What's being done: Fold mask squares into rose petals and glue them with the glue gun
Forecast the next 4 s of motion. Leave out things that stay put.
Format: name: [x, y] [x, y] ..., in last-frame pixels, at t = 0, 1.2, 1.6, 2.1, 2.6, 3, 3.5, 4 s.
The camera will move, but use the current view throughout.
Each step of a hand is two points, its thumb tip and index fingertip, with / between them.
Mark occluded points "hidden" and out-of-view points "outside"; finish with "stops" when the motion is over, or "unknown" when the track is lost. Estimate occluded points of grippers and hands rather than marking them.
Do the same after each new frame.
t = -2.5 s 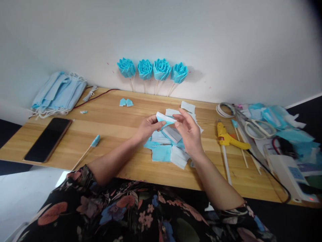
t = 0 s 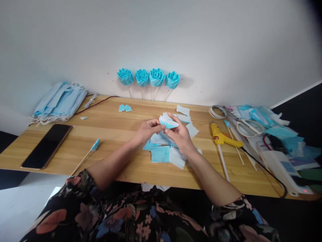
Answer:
blue and white mask square: [169, 122] [168, 123] [168, 122] [169, 128] [168, 128] [167, 129] [162, 122] [163, 121]
left hand: [166, 126]/[162, 129] [165, 124]/[160, 127] [166, 125]/[162, 130] [167, 129]/[161, 132] [166, 126]/[162, 129] [168, 126]/[166, 129] [162, 118]/[161, 123] [164, 122]/[163, 124]
right hand: [164, 128]/[167, 113] [167, 126]/[169, 112] [168, 125]/[170, 112] [176, 119]/[174, 113] [174, 122]/[174, 114] [174, 122]/[173, 114] [168, 128]/[162, 124] [170, 126]/[168, 121]

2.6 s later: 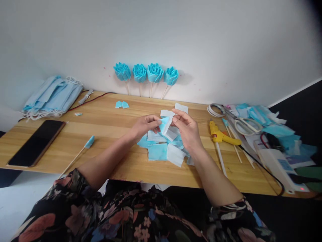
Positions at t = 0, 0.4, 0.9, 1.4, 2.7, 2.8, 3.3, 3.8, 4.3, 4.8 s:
blue and white mask square: [166, 124] [165, 126] [160, 119] [160, 118] [161, 118] [161, 118] [162, 118] [164, 126] stops
left hand: [164, 122]/[160, 126] [165, 122]/[163, 126] [160, 115]/[159, 120] [162, 118]/[161, 120] [161, 115]/[160, 121] [162, 117]/[161, 120] [163, 121]/[164, 119] [166, 127]/[168, 122] [162, 121]/[164, 124] [162, 118]/[166, 122]
right hand: [172, 118]/[172, 111] [172, 118]/[171, 111] [165, 125]/[160, 121] [168, 122]/[166, 117] [164, 125]/[161, 125] [164, 126]/[161, 126] [165, 124]/[166, 124] [170, 119]/[169, 116] [167, 122]/[166, 123] [168, 122]/[166, 123]

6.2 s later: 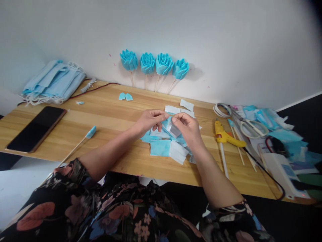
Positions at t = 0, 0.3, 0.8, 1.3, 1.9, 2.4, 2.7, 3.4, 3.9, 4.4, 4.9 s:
blue and white mask square: [168, 122] [168, 122] [168, 121] [166, 114] [168, 117] [169, 118] [168, 118] [167, 117] [167, 116] [169, 117] [171, 114]
left hand: [170, 116]/[169, 120] [168, 117]/[167, 120] [167, 116]/[166, 120] [166, 111]/[165, 116] [170, 114]/[167, 119] [171, 116]/[169, 120] [170, 119]/[167, 122] [172, 117]/[165, 120] [168, 120]/[166, 123] [168, 121]/[166, 121] [172, 120]/[166, 123]
right hand: [172, 118]/[173, 122] [176, 114]/[173, 122] [175, 116]/[172, 117] [168, 122]/[167, 121] [170, 119]/[171, 121] [170, 120]/[174, 115] [173, 118]/[175, 111] [171, 120]/[171, 124] [175, 116]/[172, 122] [171, 120]/[170, 109] [173, 119]/[172, 107]

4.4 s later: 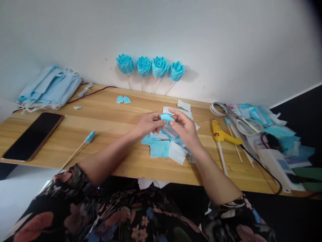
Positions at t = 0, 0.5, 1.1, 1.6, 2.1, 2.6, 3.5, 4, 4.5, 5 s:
blue and white mask square: [167, 118] [169, 115] [170, 117] [175, 115] [170, 119] [168, 114] [166, 118] [167, 118] [161, 111] [165, 117]
left hand: [167, 122]/[165, 123] [170, 122]/[164, 125] [170, 123]/[163, 128] [170, 123]/[168, 122] [170, 120]/[165, 124] [167, 116]/[162, 121] [168, 119]/[162, 123] [168, 118]/[165, 120] [162, 112]/[157, 116] [168, 117]/[161, 122]
right hand: [169, 122]/[168, 111] [171, 120]/[170, 109] [170, 119]/[170, 108] [175, 116]/[175, 105] [170, 120]/[172, 105] [173, 116]/[170, 122] [174, 117]/[172, 118] [170, 120]/[169, 122] [241, 96]/[225, 106] [171, 114]/[170, 118]

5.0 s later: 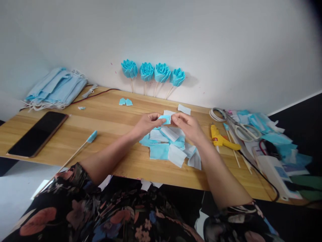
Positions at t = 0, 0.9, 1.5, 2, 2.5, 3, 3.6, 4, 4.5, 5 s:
left hand: [168, 120]/[162, 124] [166, 121]/[162, 126] [168, 119]/[162, 125] [169, 127]/[163, 129] [168, 125]/[162, 127] [169, 124]/[165, 125] [168, 119]/[166, 123] [163, 111]/[159, 121] [164, 116]/[157, 121] [166, 117]/[160, 122]
right hand: [172, 117]/[171, 121] [174, 119]/[170, 114] [168, 124]/[168, 112] [167, 124]/[167, 113] [173, 118]/[171, 111] [173, 120]/[173, 109] [174, 119]/[175, 108] [171, 121]/[171, 110] [178, 116]/[174, 115] [167, 124]/[166, 124]

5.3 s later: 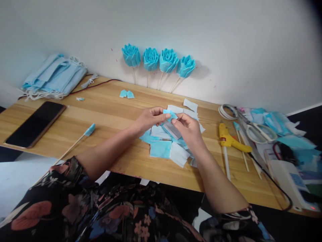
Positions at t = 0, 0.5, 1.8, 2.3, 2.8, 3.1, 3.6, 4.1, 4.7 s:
right hand: [172, 120]/[173, 123] [173, 121]/[171, 124] [178, 115]/[173, 124] [169, 122]/[173, 129] [178, 114]/[172, 123] [173, 118]/[173, 108] [178, 116]/[179, 105] [174, 119]/[176, 105] [178, 116]/[181, 102]

